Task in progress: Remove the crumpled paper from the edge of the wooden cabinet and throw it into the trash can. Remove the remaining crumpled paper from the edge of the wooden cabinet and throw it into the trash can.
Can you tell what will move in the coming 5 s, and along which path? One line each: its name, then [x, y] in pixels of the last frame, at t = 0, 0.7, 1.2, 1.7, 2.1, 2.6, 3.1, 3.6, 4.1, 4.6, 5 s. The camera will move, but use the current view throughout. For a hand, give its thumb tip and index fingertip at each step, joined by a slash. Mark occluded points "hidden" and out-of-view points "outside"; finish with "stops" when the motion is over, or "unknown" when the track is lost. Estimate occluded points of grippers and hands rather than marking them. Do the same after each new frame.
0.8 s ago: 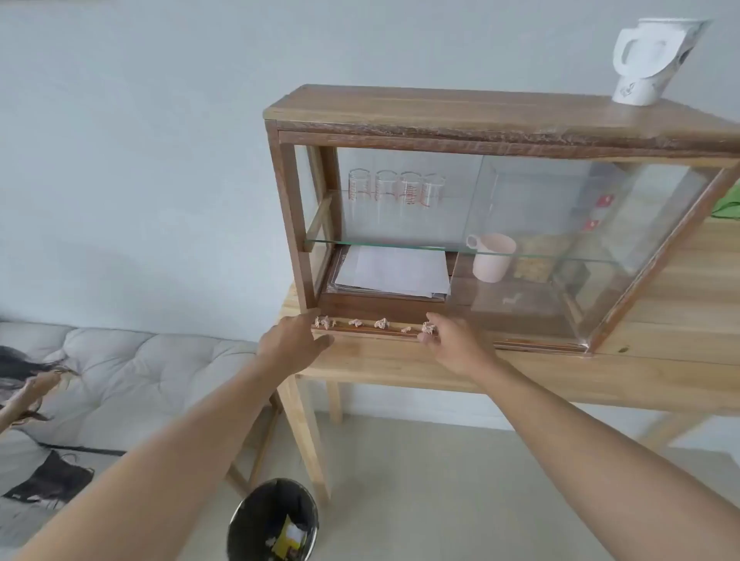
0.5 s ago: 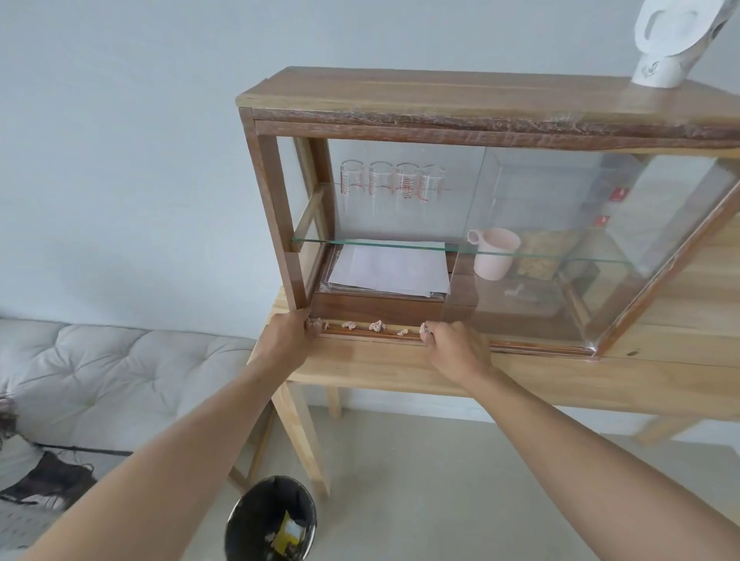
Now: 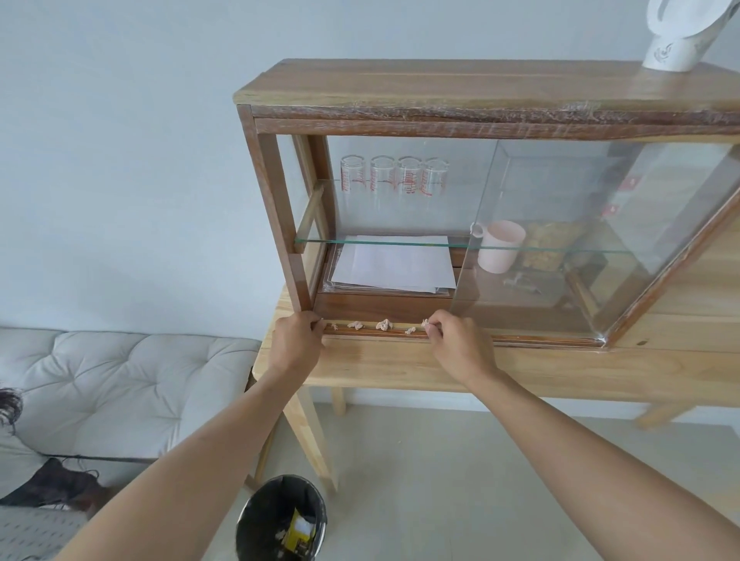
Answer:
crumpled paper scraps: [355, 326] [355, 323] [345, 335] [267, 427] [241, 509] [258, 541] hidden hidden hidden hidden hidden
crumpled paper scraps: [425, 325] [407, 329] [399, 335] [314, 417] [284, 484] [287, 531] hidden hidden hidden hidden hidden
left hand: [316, 322]/[319, 330] [356, 324]/[357, 327] [341, 336]/[341, 332] [266, 430]/[263, 428] [235, 509]/[235, 510] [261, 537]/[261, 534] [238, 525]/[219, 503] [196, 437]/[176, 391] [326, 353]/[309, 319] [330, 327]/[326, 345] [338, 318]/[340, 332]
right hand: [432, 323]/[428, 326] [409, 328]/[411, 330] [404, 332]/[407, 336] [314, 415]/[322, 419] [284, 482]/[290, 487] [295, 534]/[295, 521] [265, 521]/[276, 488] [240, 423]/[262, 385] [374, 346]/[388, 327] [379, 323]/[389, 322] [393, 316]/[397, 324]

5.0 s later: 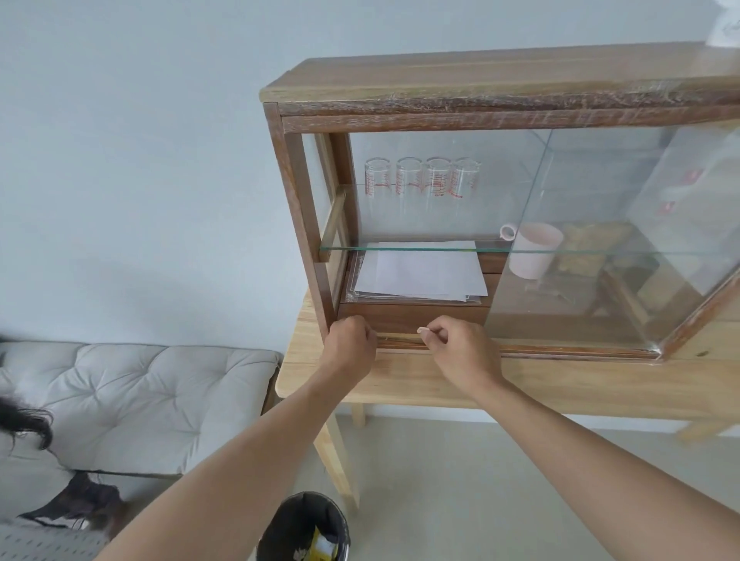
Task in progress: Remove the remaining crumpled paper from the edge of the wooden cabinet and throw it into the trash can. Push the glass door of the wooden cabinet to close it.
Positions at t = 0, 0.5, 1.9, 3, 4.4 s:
crumpled paper wad: [422, 332] [425, 343] [308, 537] hidden hidden
sliding glass cabinet door: [609, 245] [609, 245] [609, 245] [609, 245] [594, 250]
left hand: [363, 330]/[366, 345] [377, 334]/[376, 344] [271, 552]/[276, 560] [230, 462]/[207, 427] [349, 305]/[318, 263]
right hand: [423, 327]/[427, 336] [429, 341]/[431, 345] [304, 537]/[310, 539] [258, 477]/[283, 432] [506, 278]/[539, 213]

